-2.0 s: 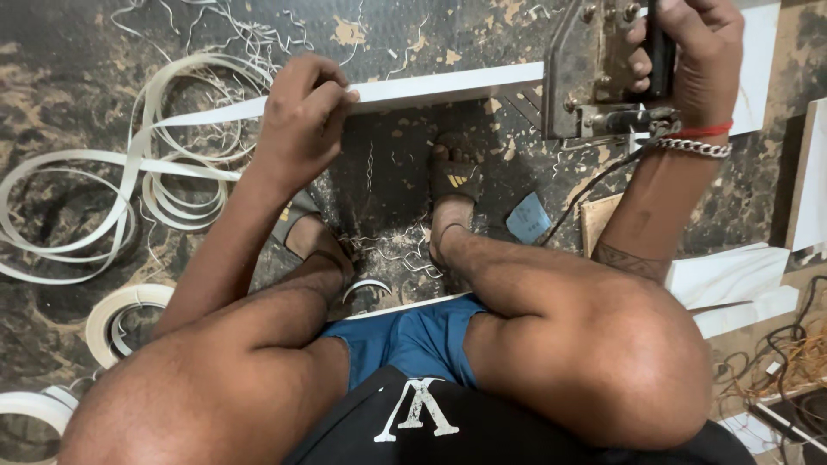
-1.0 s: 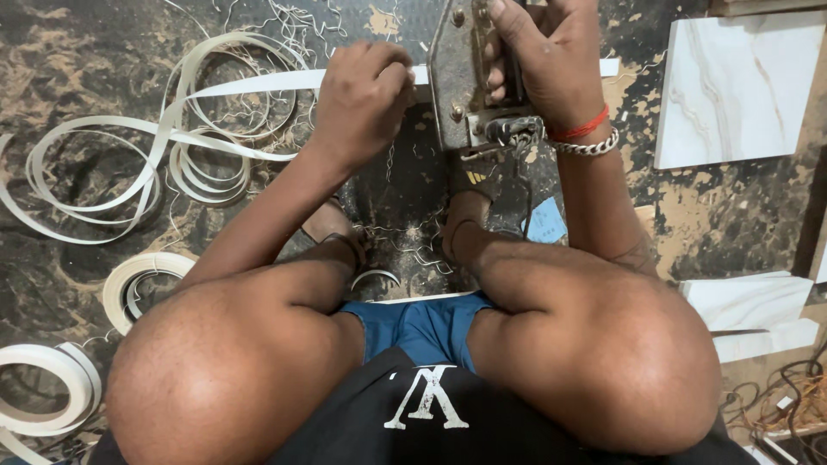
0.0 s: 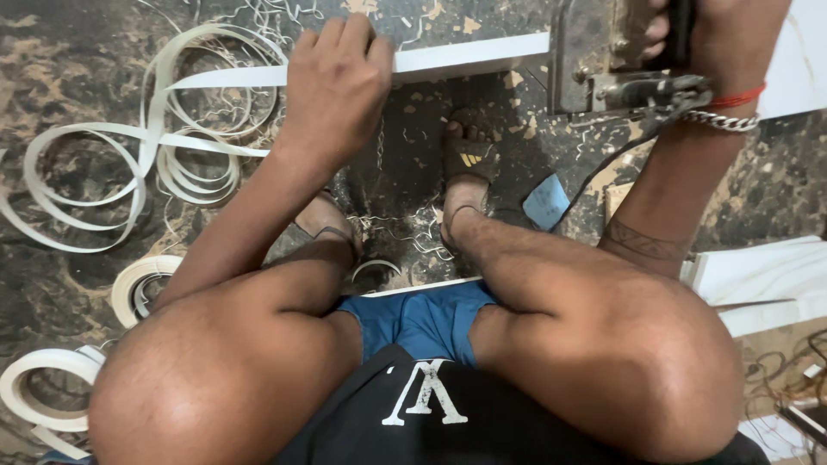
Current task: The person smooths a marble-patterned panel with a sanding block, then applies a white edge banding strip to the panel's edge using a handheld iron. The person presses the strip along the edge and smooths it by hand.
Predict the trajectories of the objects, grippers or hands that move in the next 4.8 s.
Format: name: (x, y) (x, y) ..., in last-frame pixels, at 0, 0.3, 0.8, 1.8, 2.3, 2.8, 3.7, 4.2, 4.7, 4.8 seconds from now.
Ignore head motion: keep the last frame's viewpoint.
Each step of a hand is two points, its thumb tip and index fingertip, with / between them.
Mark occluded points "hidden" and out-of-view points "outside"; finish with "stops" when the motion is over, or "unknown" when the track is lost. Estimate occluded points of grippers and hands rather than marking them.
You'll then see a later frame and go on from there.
metal iron with black handle: (614, 46) (640, 52) (432, 52) outside outside outside (335, 88) (553, 37) (732, 97) (720, 127)
marble-patterned panel: (465, 62) (479, 60) (403, 65) (450, 49) (450, 49) (450, 49) (363, 75) (425, 68) (497, 61) (508, 58)
white edge banding strip: (165, 98) (159, 102) (139, 107) (104, 139) (98, 144) (103, 143) (113, 154) (138, 114) (204, 96) (219, 96)
left hand: (364, 68)/(369, 62) (364, 78)/(365, 71) (348, 65)/(336, 69) (279, 84)/(252, 19) (280, 86)/(252, 36) (232, 49)/(234, 54) (276, 70)/(264, 66) (283, 83)/(264, 78) (447, 72)/(450, 57) (461, 63)/(466, 54)
right hand: outside outside/(712, 8) outside outside outside outside outside outside (740, 67)/(728, 77) (731, 108)/(713, 115)

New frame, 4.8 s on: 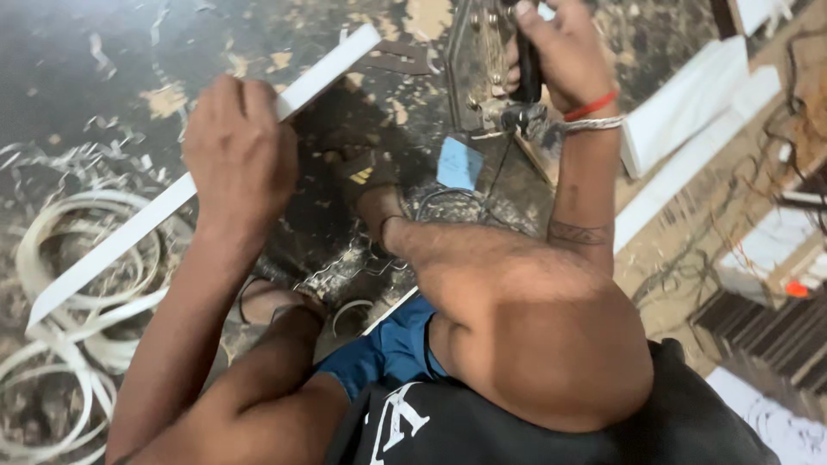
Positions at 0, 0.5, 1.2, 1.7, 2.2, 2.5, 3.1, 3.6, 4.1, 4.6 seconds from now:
metal iron with black handle: (494, 65) (529, 123) stops
marble-patterned panel: (289, 103) (273, 105) (211, 163) (244, 135) (233, 141) (246, 122) (267, 88) (245, 120) (283, 74) (218, 129)
white edge banding strip: (41, 318) (23, 322) outside outside (0, 352) outside (1, 341) outside outside (6, 331)
left hand: (263, 124)/(259, 115) (265, 123)/(243, 114) (116, 238)/(112, 243) (112, 235)/(111, 232) (139, 213)/(123, 204) (215, 171)/(121, 137) (239, 142)/(201, 109) (209, 158)/(126, 132) (239, 144)/(211, 108) (208, 162)/(142, 140)
right hand: (530, 6)/(523, 18) (523, 33)/(545, 47) (316, 91)/(299, 81) (379, 47)/(375, 29) (282, 21)/(294, 10) (261, 0)/(285, 4) (133, 131)/(124, 87) (248, 38)/outside (131, 118)/(100, 6) (208, 146)/(141, 21)

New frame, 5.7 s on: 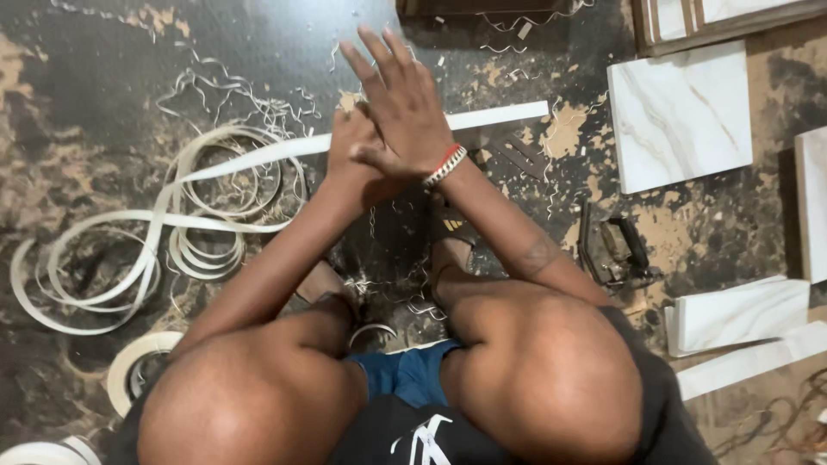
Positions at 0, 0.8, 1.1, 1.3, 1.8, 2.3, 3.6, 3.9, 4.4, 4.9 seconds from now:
metal iron with black handle: (614, 245) (614, 245) (614, 245) (614, 245) (614, 245) (614, 245) (614, 245) (610, 246) (621, 154) (536, 95)
marble-patterned panel: (457, 123) (408, 138) (385, 145) (396, 128) (414, 140) (405, 143) (391, 150) (386, 145) (377, 147) (375, 148)
white edge banding strip: (173, 189) (164, 188) (158, 211) (155, 208) (162, 206) (166, 196) (279, 162) (233, 174) (204, 185) (174, 187)
left hand: (410, 154)/(400, 115) (348, 153)/(314, 84) (331, 167)/(316, 142) (315, 150)/(302, 137) (364, 145)/(345, 126) (323, 157)/(311, 142) (471, 136)/(460, 138) (474, 131)/(461, 135) (466, 134)/(460, 133) (452, 135)/(467, 127)
right hand: (355, 140)/(362, 47) (462, 118)/(476, 46) (395, 144)/(391, 130) (421, 122)/(429, 114) (480, 144)/(491, 125) (505, 132)/(526, 107) (610, 173)/(638, 186) (615, 198)/(621, 227) (675, 146)/(655, 118) (619, 58)/(594, 44)

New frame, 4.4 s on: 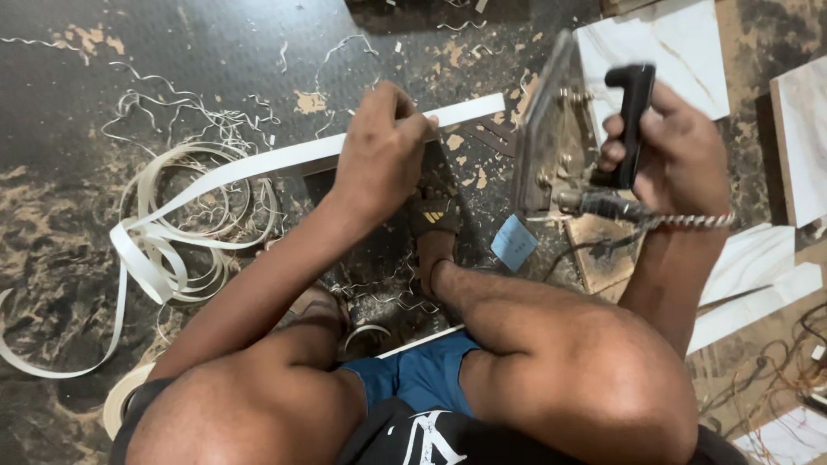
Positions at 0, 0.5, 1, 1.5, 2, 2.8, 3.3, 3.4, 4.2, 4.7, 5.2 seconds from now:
metal iron with black handle: (581, 139) (460, 100) (368, 162) (329, 191) (278, 226) (429, 148) (268, 227) (271, 230) (397, 169) (283, 210) (287, 192)
marble-patterned panel: (333, 152) (340, 152) (394, 137) (371, 143) (340, 152) (382, 142) (337, 156) (336, 156) (379, 140) (338, 154) (343, 151)
white edge banding strip: (142, 225) (110, 231) (91, 243) (87, 249) (75, 263) (77, 257) (83, 259) (86, 256) (78, 257) (83, 256) (85, 248)
left hand: (425, 127)/(419, 126) (412, 129)/(426, 119) (369, 143)/(363, 144) (326, 163)/(323, 156) (311, 163)/(300, 160) (311, 161)/(298, 167) (313, 170)/(299, 167) (310, 168)/(297, 164) (313, 162)/(298, 160) (307, 170)/(298, 163) (303, 163)/(301, 156)
right hand: (644, 115)/(621, 86) (573, 30)/(546, 17) (496, 57)/(473, 41) (457, 59)/(435, 42) (389, 73)/(364, 47) (553, 20)/(546, 30) (377, 79)/(371, 82) (375, 78)/(373, 89) (527, 27)/(521, 41) (365, 76)/(349, 55) (371, 72)/(358, 46)

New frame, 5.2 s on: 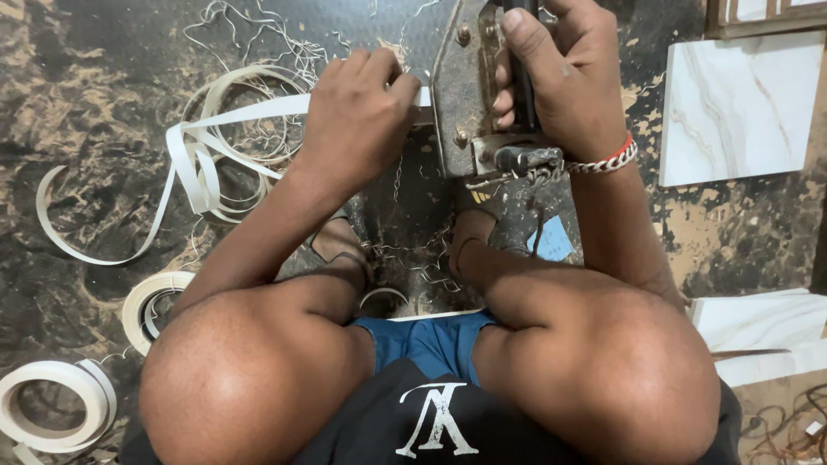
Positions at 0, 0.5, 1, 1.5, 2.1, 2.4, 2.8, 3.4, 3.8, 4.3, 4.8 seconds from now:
metal iron with black handle: (483, 90) (578, 88) (645, 93) (539, 75) (376, 93) (339, 99) (315, 109) (299, 109) (298, 107) (305, 104) (402, 91)
marble-patterned panel: (425, 106) (470, 100) (475, 104) (440, 100) (363, 107) (339, 114) (339, 114) (339, 114) (339, 114) (339, 114) (378, 99)
white edge banding strip: (186, 129) (208, 144) (195, 128) (185, 128) (181, 131) (180, 132) (196, 133) (182, 130) (174, 139) (137, 164) (137, 164)
left hand: (398, 104)/(398, 96) (395, 95)/(403, 79) (388, 104)/(385, 100) (353, 102)/(341, 99) (325, 106)/(313, 98) (323, 103)/(309, 81) (326, 90)/(323, 85) (303, 89)/(297, 66) (236, 107)/(235, 85) (271, 107)/(267, 75) (327, 109)/(309, 78)
right hand: (514, 19)/outside (638, 2)/(621, 47) (728, 13)/(711, 46) outside (413, 1)/outside (378, 6)/outside (359, 7)/outside (341, 15)/outside (341, 12)/outside (340, 7)/outside outside

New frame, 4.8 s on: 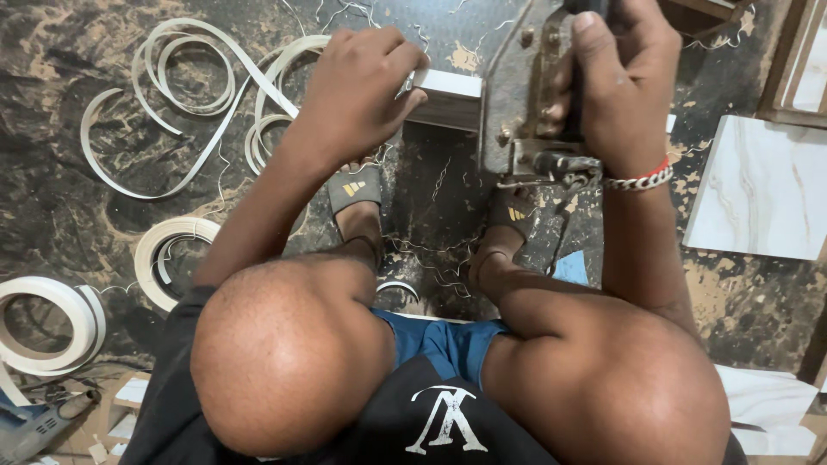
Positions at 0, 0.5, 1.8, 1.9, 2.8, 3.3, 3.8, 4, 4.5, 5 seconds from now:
metal iron with black handle: (535, 98) (592, 112) (748, 164) (741, 189) (696, 307) stops
marble-patterned panel: (460, 101) (481, 104) (542, 121) (529, 115) (481, 97) (529, 105) (525, 103) (521, 102) (536, 104) (523, 103)
left hand: (422, 98)/(417, 65) (422, 77)/(415, 59) (543, 102)/(549, 96) (536, 95)/(540, 92) (581, 103)/(596, 93) (460, 82)/(457, 60) (450, 84)/(440, 56) (443, 85)/(433, 56) (461, 90)/(450, 64) (484, 94)/(467, 79)
right hand: (584, 14)/(572, 13) (657, 26)/(638, 15) (822, 126)/(792, 114) (806, 168)/(782, 151) (720, 192)/(735, 183) (620, 124)/(643, 102) (622, 116)/(641, 103) (624, 120)/(649, 101) (663, 61)/(649, 56) (570, 57)/(587, 43)

